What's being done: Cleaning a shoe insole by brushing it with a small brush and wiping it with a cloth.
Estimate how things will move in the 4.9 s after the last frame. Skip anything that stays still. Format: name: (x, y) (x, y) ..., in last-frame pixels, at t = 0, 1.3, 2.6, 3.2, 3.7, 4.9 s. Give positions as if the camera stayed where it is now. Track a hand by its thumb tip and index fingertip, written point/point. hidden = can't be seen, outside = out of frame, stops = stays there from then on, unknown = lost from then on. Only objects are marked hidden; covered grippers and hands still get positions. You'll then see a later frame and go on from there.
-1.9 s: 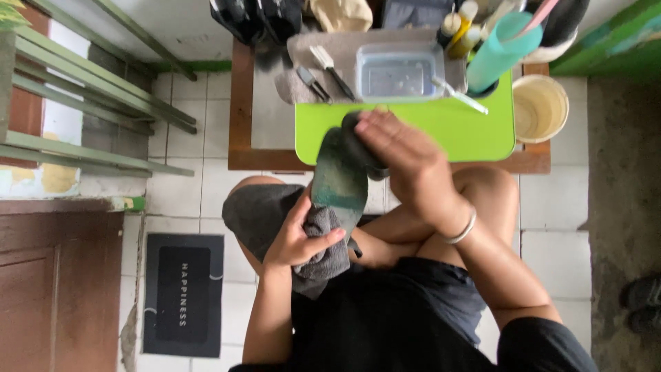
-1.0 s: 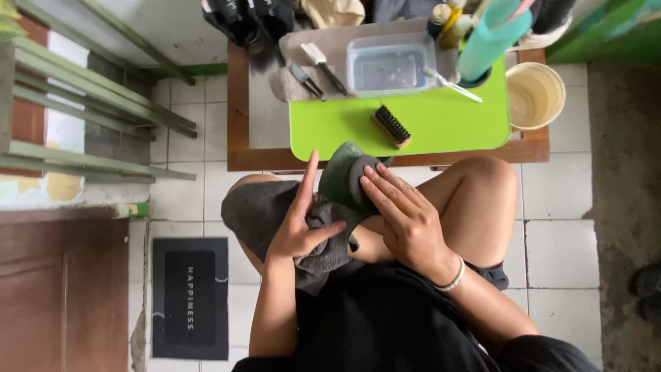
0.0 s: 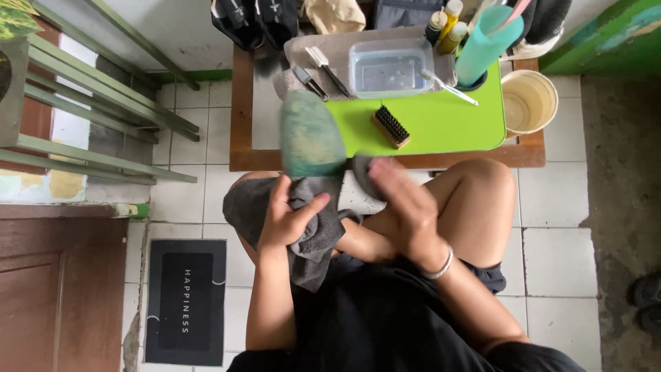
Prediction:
worn shoe insole: (313, 150) (328, 149) (425, 152) (387, 118) (299, 54) (254, 64)
gray cloth: (291, 225) (292, 219) (212, 113) (261, 134) (261, 134) hidden
round black sponge: (368, 177) (453, 117) stops
left hand: (334, 202)/(319, 168) (345, 191)/(342, 169) (214, 131)/(180, 99) (339, 153)/(345, 132) (313, 124)/(315, 90) (261, 122)/(271, 97)
right hand: (383, 188)/(369, 169) (359, 197)/(355, 186) (421, 182)/(414, 157) (394, 145)/(381, 161) (380, 146)/(408, 105) (436, 131)/(452, 114)

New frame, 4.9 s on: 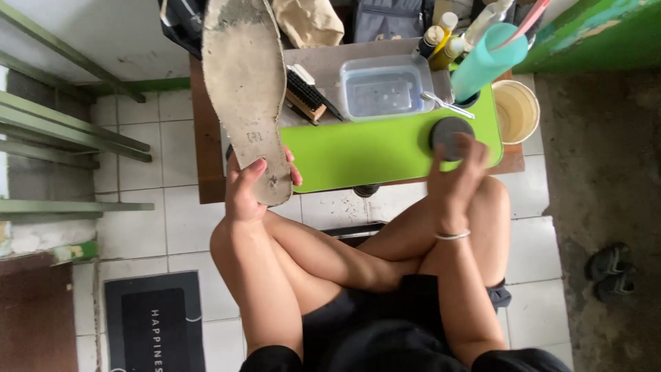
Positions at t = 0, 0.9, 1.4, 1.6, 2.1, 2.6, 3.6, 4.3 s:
worn shoe insole: (248, 95) (251, 103) (224, 113) (213, 118) (233, 114) (243, 109) (263, 103) (276, 101)
round black sponge: (451, 137) (408, 120) (285, 148) (285, 172) (394, 144) (413, 139) (499, 137) hidden
left hand: (261, 161)/(268, 130) (265, 170)/(268, 130) (240, 184)/(255, 138) (229, 191)/(242, 139) (243, 186)/(257, 141) (250, 183)/(261, 134) (264, 181)/(277, 133) (275, 176)/(291, 134)
right hand: (437, 150)/(455, 134) (398, 136)/(397, 117) (292, 174)/(288, 163) (286, 177)/(275, 165) (396, 162)/(384, 143) (425, 151)/(411, 131) (499, 151)/(488, 138) (449, 111)/(454, 93)

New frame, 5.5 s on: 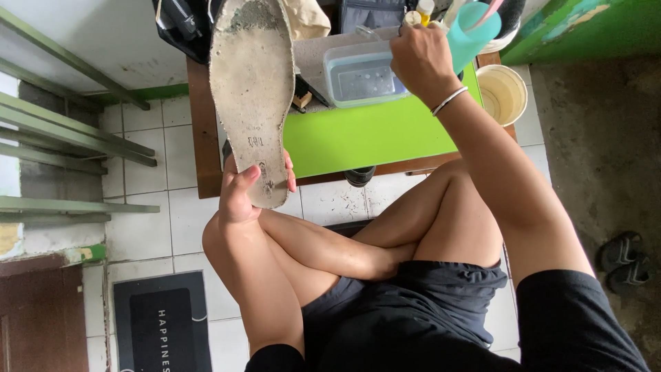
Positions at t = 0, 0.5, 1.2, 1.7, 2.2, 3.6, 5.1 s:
worn shoe insole: (253, 100) (255, 101) (253, 98) (268, 98) (266, 101) (259, 101) (219, 97)
round black sponge: hidden (414, 84) (391, 117) (515, 75) (477, 108) (387, 158) (362, 145)
white toothbrush: (382, 37) (387, 45) (396, 54) stops
left hand: (257, 170)/(274, 139) (257, 172)/(272, 136) (249, 175)/(267, 135) (266, 169)/(285, 138) (264, 168)/(283, 140) (218, 162)/(269, 128) (207, 155)/(250, 130)
right hand: (407, 46)/(409, 52) (400, 51)/(414, 46) (388, 134)/(377, 129) (513, 82)/(512, 75) (479, 118)/(475, 118) (387, 165)/(375, 153) (362, 135)/(373, 117)

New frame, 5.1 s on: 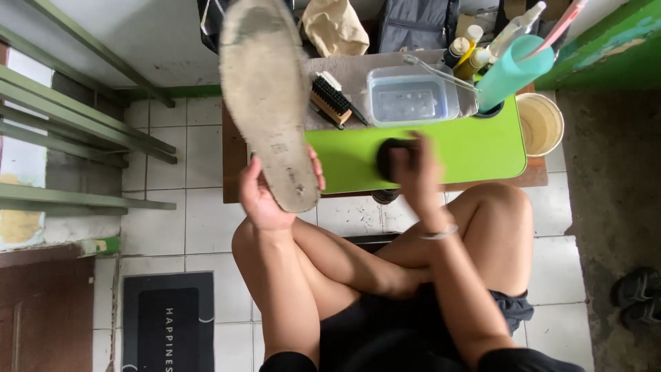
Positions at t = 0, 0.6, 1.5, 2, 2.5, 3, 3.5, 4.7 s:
worn shoe insole: (268, 103) (319, 91) outside outside (332, 45) (342, 52) (345, 58) (351, 56)
round black sponge: (396, 159) (449, 157) stops
pink long-handled brush: (558, 29) (558, 29) (558, 29) (558, 29) (546, 4) (605, 7) (601, 61) (570, 75)
left hand: (250, 159)/(292, 137) (301, 125)/(329, 109) outside outside (310, 84)/(341, 67) (316, 88)/(346, 75) (321, 91)/(351, 77) (329, 90)/(351, 73)
right hand: (396, 150)/(408, 133) (493, 249)/(515, 227) (515, 266)/(507, 252) (521, 284)/(538, 249) (523, 36)/(516, 23) (580, 47)/(575, 35) (632, 59)/(608, 48) (584, 96)/(577, 80)

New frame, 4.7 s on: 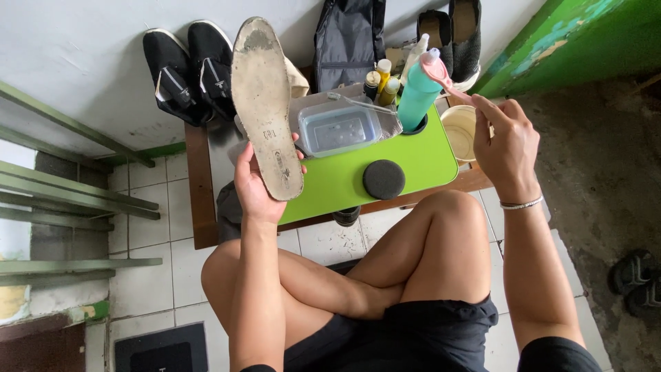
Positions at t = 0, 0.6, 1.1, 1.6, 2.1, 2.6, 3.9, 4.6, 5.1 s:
pink long-handled brush: (460, 95) (457, 99) (455, 101) (448, 98) (352, 138) (346, 137) (349, 136) stops
right hand: (480, 110)/(470, 97) (476, 112)/(469, 101) (478, 117)/(471, 102) (464, 118)/(456, 103) (370, 146)/(364, 143) (365, 147)/(361, 145) (368, 145)/(361, 142) (376, 148)/(368, 142) (375, 149)/(367, 144)

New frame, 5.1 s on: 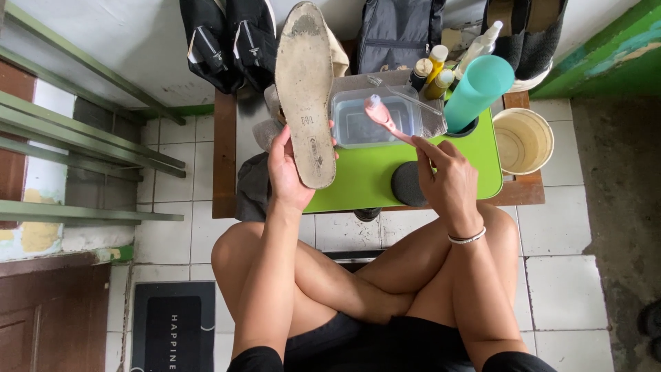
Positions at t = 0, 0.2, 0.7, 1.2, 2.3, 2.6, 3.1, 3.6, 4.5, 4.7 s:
worn shoe insole: (305, 94) (308, 95) (321, 99) (330, 106) (341, 106) (339, 102) (335, 104) (341, 102) (338, 99) (323, 95)
pink long-handled brush: (402, 135) (402, 135) (404, 135) (408, 141) (361, 163) (361, 147) (355, 165) (357, 147) (359, 133) (350, 145)
left hand: (285, 128)/(309, 110) (287, 128)/(312, 111) (297, 128)/(331, 112) (305, 116)/(340, 110) (321, 115)/(351, 116) (317, 116)/(345, 117) (313, 114)/(342, 114) (319, 116)/(347, 115) (312, 116)/(340, 111) (303, 115)/(331, 108)
right hand: (422, 148)/(413, 142) (423, 148)/(415, 140) (421, 153)/(412, 137) (421, 161)/(414, 145) (377, 184)/(365, 165) (377, 172)/(365, 150) (374, 188)/(360, 165) (377, 176)/(364, 154) (381, 164)/(367, 138) (369, 179)/(355, 150)

